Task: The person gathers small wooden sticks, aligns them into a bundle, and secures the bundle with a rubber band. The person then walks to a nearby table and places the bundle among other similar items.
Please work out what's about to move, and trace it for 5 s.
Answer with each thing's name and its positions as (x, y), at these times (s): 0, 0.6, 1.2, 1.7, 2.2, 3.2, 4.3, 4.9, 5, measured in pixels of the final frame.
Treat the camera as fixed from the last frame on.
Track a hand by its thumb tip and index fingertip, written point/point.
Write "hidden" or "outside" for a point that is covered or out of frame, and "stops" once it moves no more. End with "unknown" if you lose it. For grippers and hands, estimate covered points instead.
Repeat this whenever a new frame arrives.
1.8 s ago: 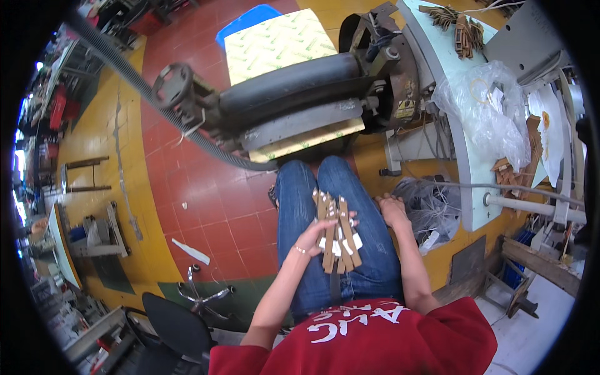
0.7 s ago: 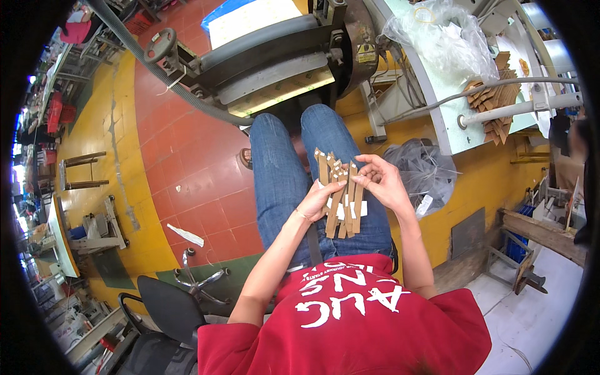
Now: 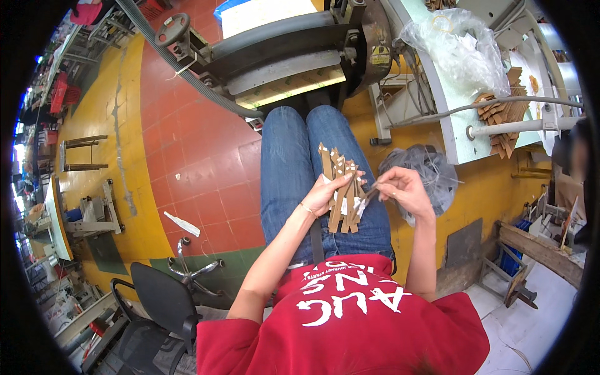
bundle of brown strips: (343, 192) (344, 195) (345, 199) (344, 199) (346, 203) (343, 208) stops
left hand: (349, 174)/(354, 165) (346, 177)/(354, 171) (350, 181)/(356, 173) (349, 180)/(357, 173) (348, 185)/(357, 179) (344, 189)/(356, 179) (356, 208)/(357, 189) (360, 214)/(363, 188) (360, 215)/(362, 187)
right hand: (380, 187)/(379, 183) (363, 183)/(362, 180) (358, 191)/(360, 174) (369, 202)/(370, 196) (356, 200)/(358, 183) (362, 209)/(364, 200) (345, 186)/(352, 168) (349, 210)/(345, 176) (348, 207)/(345, 176)

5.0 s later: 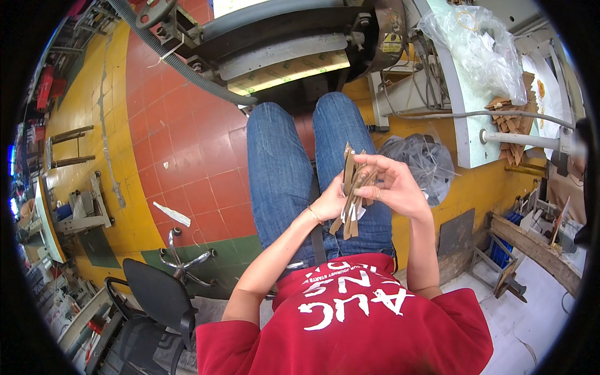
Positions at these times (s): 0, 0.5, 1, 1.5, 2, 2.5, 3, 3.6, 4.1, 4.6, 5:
bundle of brown strips: (352, 193) (353, 195) (354, 197) (354, 199) (348, 194) (347, 195) (346, 193) (364, 208) (370, 204) (338, 224) (341, 252)
second bundle of brown strips: hidden hidden hidden hidden hidden hidden hidden (344, 170) (340, 156) (346, 167) (346, 167)
left hand: (368, 198)/(369, 168) (368, 200)/(361, 162) (367, 204)/(363, 165) (367, 198)/(367, 169) (336, 168)/(360, 162) (339, 167)/(354, 160) (343, 165)/(351, 152) (358, 170)/(356, 162) (347, 165)/(314, 125) (309, 196)/(360, 185) (352, 252)/(365, 238)
right hand: (359, 190)/(355, 156) (356, 176)/(362, 164) (354, 181)/(360, 165) (360, 187)/(361, 171) (363, 199)/(361, 182) (357, 195)/(366, 170) (354, 201)/(366, 183) (379, 197)/(382, 181) (375, 192)/(373, 162) (345, 210)/(337, 179) (335, 235)/(318, 210)

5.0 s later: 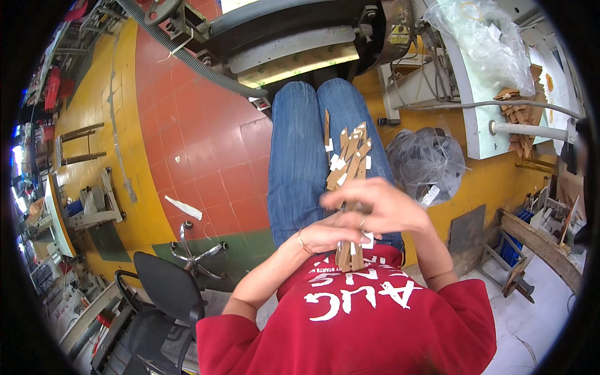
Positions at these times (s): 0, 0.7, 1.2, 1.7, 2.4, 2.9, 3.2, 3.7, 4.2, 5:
bundle of brown strips: (351, 242) (322, 224) (326, 215) (316, 208) (325, 219) (323, 219) (320, 201) (321, 186) (311, 180) (347, 263)
white paper labels: hidden hidden (353, 206) (376, 230) (350, 230) (354, 222) (380, 205) (347, 211) (506, 31) hidden
left hand: (362, 243)/(375, 230) (313, 182)/(322, 211) (321, 188)/(321, 206) (291, 175)/(302, 202) (328, 211)/(331, 221) (323, 210)/(328, 222) (286, 174)/(301, 194) (286, 164)/(305, 180) (286, 148)/(298, 143) (362, 251)/(370, 239)
right hand: (344, 224)/(328, 199) (356, 201)/(351, 167) (347, 218)/(344, 200) (380, 212)/(378, 189) (354, 226)/(357, 222) (355, 226)/(350, 209) (389, 200)/(390, 196) (358, 220)/(358, 213) (504, 38)/(515, 36) (340, 242)/(322, 230)

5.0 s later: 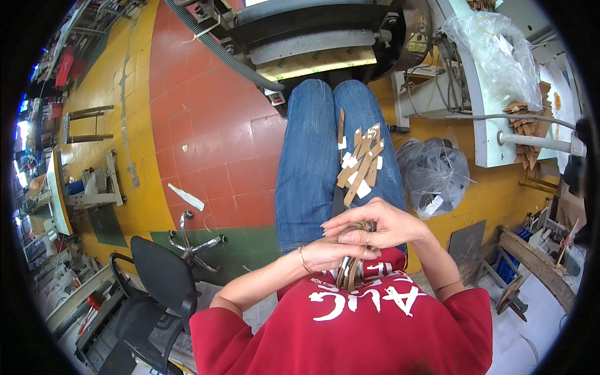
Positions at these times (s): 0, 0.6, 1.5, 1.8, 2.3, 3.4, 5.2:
bundle of brown strips: (352, 260) (352, 261) (339, 203) (333, 185) (341, 195) (328, 175) (349, 161)
white paper labels: hidden hidden hidden hidden (382, 175) (424, 111) hidden
left hand: (367, 249)/(376, 238) (373, 244)/(374, 243) (337, 180)/(346, 186) (318, 157)/(327, 155) (329, 166)/(338, 156) (312, 147)/(322, 149) (318, 138)/(339, 142)
right hand: (348, 237)/(331, 224) (349, 223)/(334, 207) (357, 206)/(358, 181) (356, 221)/(358, 193) (388, 188)/(390, 178) (434, 131)/(435, 125) (368, 187)/(355, 171)

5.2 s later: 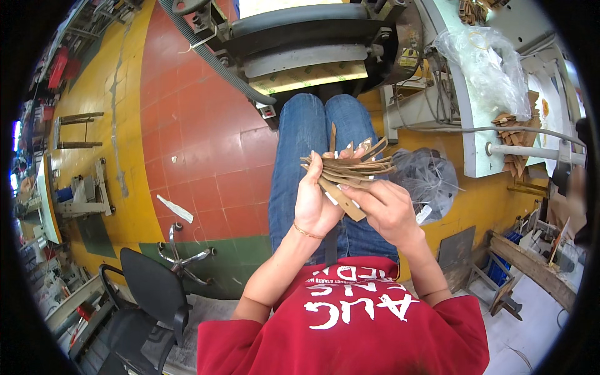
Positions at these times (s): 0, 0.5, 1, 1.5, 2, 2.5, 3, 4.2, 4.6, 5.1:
bundle of brown strips: (342, 175) (308, 175) (345, 248) (345, 275) (327, 243) (316, 218) (305, 216) (295, 200) stops
second bundle of brown strips: (366, 150) (366, 150) (366, 150) (366, 150) (366, 150) (366, 150) (366, 150) (366, 150) (356, 174) (357, 178)
single brown strip: (333, 137) (333, 137) (333, 137) (333, 137) (333, 137) (333, 137) (333, 140) (332, 159) hidden hidden
left hand: (312, 153)/(333, 158) (274, 147)/(286, 141) (354, 229)/(366, 212) (361, 257)/(367, 253) (339, 237)/(337, 214) (315, 226)/(310, 206) (308, 219)/(304, 200) (337, 169)/(334, 168) (338, 173)/(338, 158) (334, 168)/(333, 166)
right hand: (362, 200)/(349, 186) (521, 79)/(522, 73) (515, 57)/(525, 61) (342, 247)/(321, 229) (335, 228)/(330, 217) (335, 154)/(342, 140) (335, 128)/(339, 121) (370, 157)/(390, 138) (351, 165)/(365, 139) (356, 167)/(364, 160)

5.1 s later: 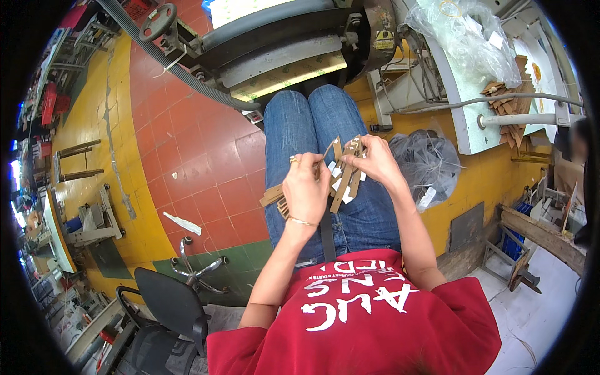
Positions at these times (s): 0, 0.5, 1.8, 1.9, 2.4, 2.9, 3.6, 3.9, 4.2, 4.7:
second bundle of brown strips: (346, 172) (346, 159) (328, 201) (328, 202) (323, 199) (321, 188) (319, 192) (312, 191) (316, 194) (322, 183)
white paper labels: hidden hidden (346, 180) (348, 182) (362, 187) (363, 206) (364, 189) (385, 183) (353, 201) (487, 74)
left hand: (323, 164)/(321, 162) (350, 181)/(339, 159) (323, 173)/(354, 162) (320, 174)/(355, 154) (308, 178)/(321, 174) (301, 161)/(318, 171) (322, 185)/(326, 179) (273, 179)/(301, 174) (283, 179)/(317, 179) (282, 156)/(311, 163)
right hand: (346, 159)/(354, 152) (341, 154)/(352, 146) (368, 156)/(367, 149) (363, 182)/(361, 172) (368, 181)/(366, 182) (371, 204)/(367, 191) (361, 200)/(361, 190) (391, 187)/(393, 180) (362, 213)/(362, 206) (472, 64)/(476, 60)

